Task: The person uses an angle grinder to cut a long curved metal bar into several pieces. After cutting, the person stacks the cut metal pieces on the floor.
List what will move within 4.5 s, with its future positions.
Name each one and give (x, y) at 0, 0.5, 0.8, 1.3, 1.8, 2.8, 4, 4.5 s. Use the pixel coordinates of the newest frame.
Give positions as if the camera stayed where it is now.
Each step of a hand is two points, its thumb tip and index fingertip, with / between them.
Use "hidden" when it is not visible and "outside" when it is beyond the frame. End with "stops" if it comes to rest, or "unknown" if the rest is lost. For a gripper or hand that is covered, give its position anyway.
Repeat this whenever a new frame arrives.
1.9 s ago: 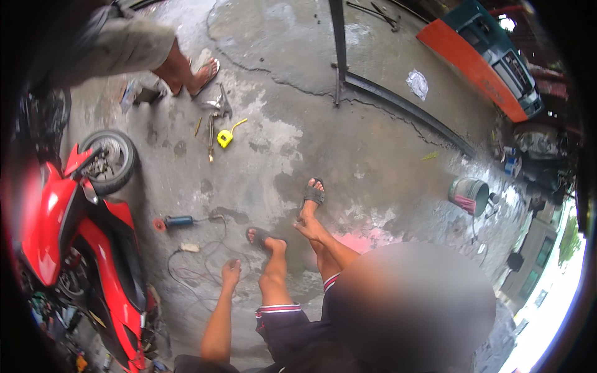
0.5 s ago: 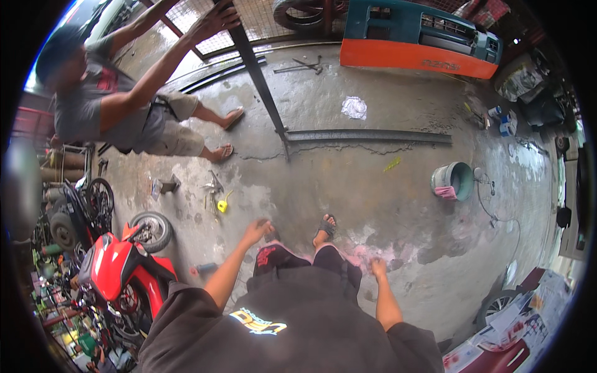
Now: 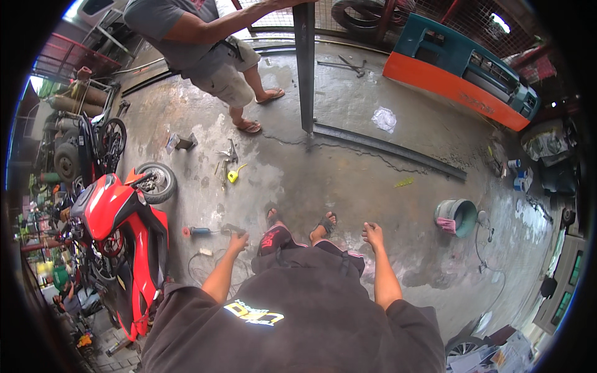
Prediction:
dark steel channel bar: (392, 149) (392, 149) (392, 149) (392, 149) (392, 149) (392, 149) (368, 157) (334, 144)
left hand: (248, 233)/(246, 234) (251, 240)/(250, 240) (253, 239)/(251, 238) (251, 232)/(251, 231) (220, 218)/(222, 217) (243, 210)/(243, 211) (310, 180)/(309, 185) (297, 166)/(300, 170)
right hand: (364, 223)/(366, 224) (357, 229)/(359, 231) (358, 228)/(360, 228) (358, 230)/(361, 232) (330, 217)/(336, 216) (355, 218)/(363, 217) (369, 153)/(368, 140) (328, 142)/(326, 130)

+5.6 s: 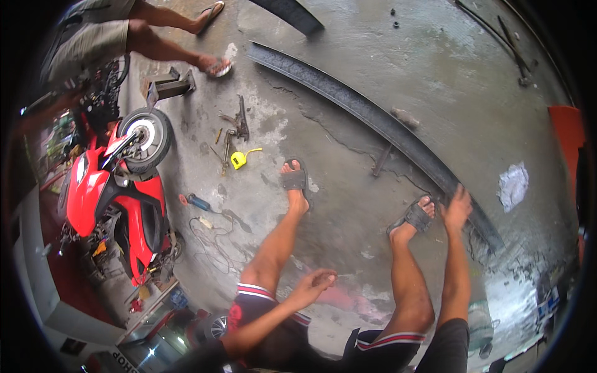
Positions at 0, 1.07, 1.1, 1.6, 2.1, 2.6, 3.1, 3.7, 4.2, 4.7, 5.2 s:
dark steel channel bar: (387, 126) (372, 109) (369, 106) (376, 89) (340, 71) (309, 49) (313, 49) (320, 42) (353, 66) stops
small sledgehammer: (392, 140) (392, 140) (392, 140) (391, 142) (277, 179) (217, 127) (193, 124) stops
left hand: (331, 278)/(335, 274) (353, 120)/(342, 108) (347, 119)/(334, 109) (390, 161)/(382, 152) (275, 195)/(264, 195) (223, 141)/(225, 146) (197, 139)/(193, 140) (225, 123)/(223, 115) (278, 127)/(279, 119) (306, 147)/(310, 140) (311, 153)/(314, 146)
right hand: (443, 206)/(462, 185) (416, 178)/(438, 157) (410, 174)/(431, 152) (391, 135)/(410, 105) (368, 116)/(381, 88) (370, 117)/(382, 85) (384, 123)/(384, 88) (379, 113)/(373, 90) (382, 173)/(384, 157) (372, 170)/(375, 159) (369, 165)/(372, 155)

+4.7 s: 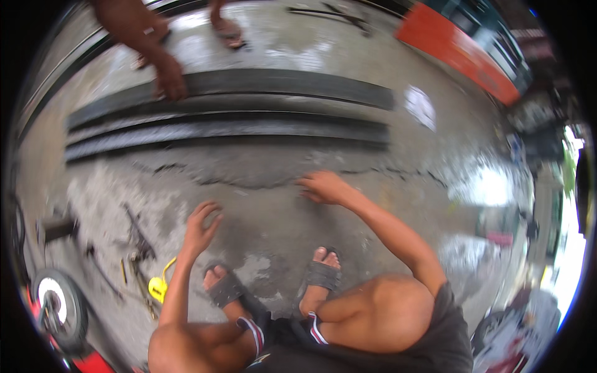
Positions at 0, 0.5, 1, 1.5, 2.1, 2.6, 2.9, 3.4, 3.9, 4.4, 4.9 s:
dark steel channel bar: (233, 82) (233, 82) (233, 82) (233, 82) (233, 82) (244, 98) (240, 94) (217, 84) stops
left hand: (220, 218)/(220, 208) (230, 224)/(228, 215) (230, 229)/(228, 220) (224, 235)/(223, 228) (221, 234)/(222, 227) (231, 229)/(230, 222) (233, 228)/(233, 221) (252, 242)/(251, 233) (259, 249)/(259, 237) (195, 298)/(175, 251) (242, 343)/(232, 298)
right hand: (304, 195)/(298, 183) (297, 192)/(292, 182) (291, 195)/(286, 184) (297, 185)/(296, 177) (382, 112)/(387, 114) (388, 115)/(388, 110) (384, 117)/(386, 106) (379, 129)/(380, 112) (348, 152)/(339, 140) (289, 91)/(286, 80) (306, 107)/(307, 100)

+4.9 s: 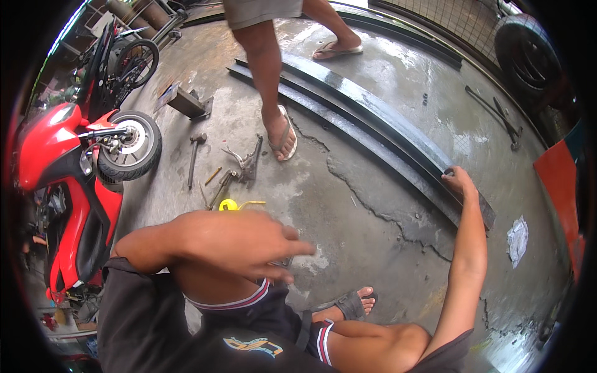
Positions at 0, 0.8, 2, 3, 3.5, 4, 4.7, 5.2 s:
black sunglasses: hidden hidden hidden hidden (338, 219) (330, 138) (440, 274) (486, 368)
left hand: (283, 277)/(310, 245) (276, 281)/(305, 246) (186, 352)/(188, 329) (224, 258)/(213, 257) (257, 200)/(273, 176) (307, 139)/(314, 133) (389, 171)/(384, 158) outside
right hand: (441, 177)/(445, 173) (435, 186)/(437, 181) (440, 184)/(444, 180) (441, 184)/(444, 180) (442, 182)/(444, 177) (347, 167)/(347, 102) (329, 193)/(335, 185) outside

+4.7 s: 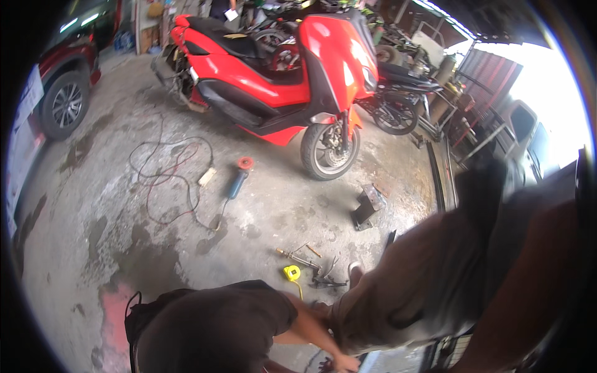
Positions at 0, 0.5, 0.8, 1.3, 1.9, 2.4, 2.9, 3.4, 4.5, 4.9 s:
black sunglasses: outside outside outside (89, 354) (136, 232) (228, 144) (230, 121) hidden hidden hidden
left hand: outside/(349, 369) outside outside (103, 341)/(128, 365) (150, 211)/(185, 228) (248, 152)/(254, 169) (241, 134)/(235, 145) (322, 135)/(317, 147) (428, 178)/(414, 184) (439, 179)/(428, 185)
right hand: (323, 347)/(328, 347) outside outside unknown

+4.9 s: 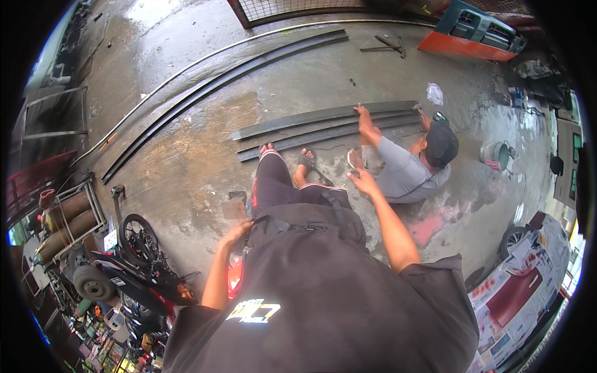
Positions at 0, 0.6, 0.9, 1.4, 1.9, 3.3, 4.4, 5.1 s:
black sunglasses: hidden (228, 181) (206, 174) (205, 144) hidden (294, 157) hidden hidden
left hand: (250, 223)/(251, 218) (238, 166)/(241, 163) (220, 165)/(225, 162) (214, 146)/(220, 140) (208, 131)/(214, 132) (293, 170)/(301, 154) (275, 125)/(278, 127) (210, 110)/(211, 110)
right hand: (346, 175)/(351, 171) (340, 181)/(342, 185) (325, 166)/(328, 171) (307, 155)/(314, 158) (308, 159)/(313, 164) (284, 169)/(308, 159) (281, 182)/(300, 175) (280, 192)/(293, 186)

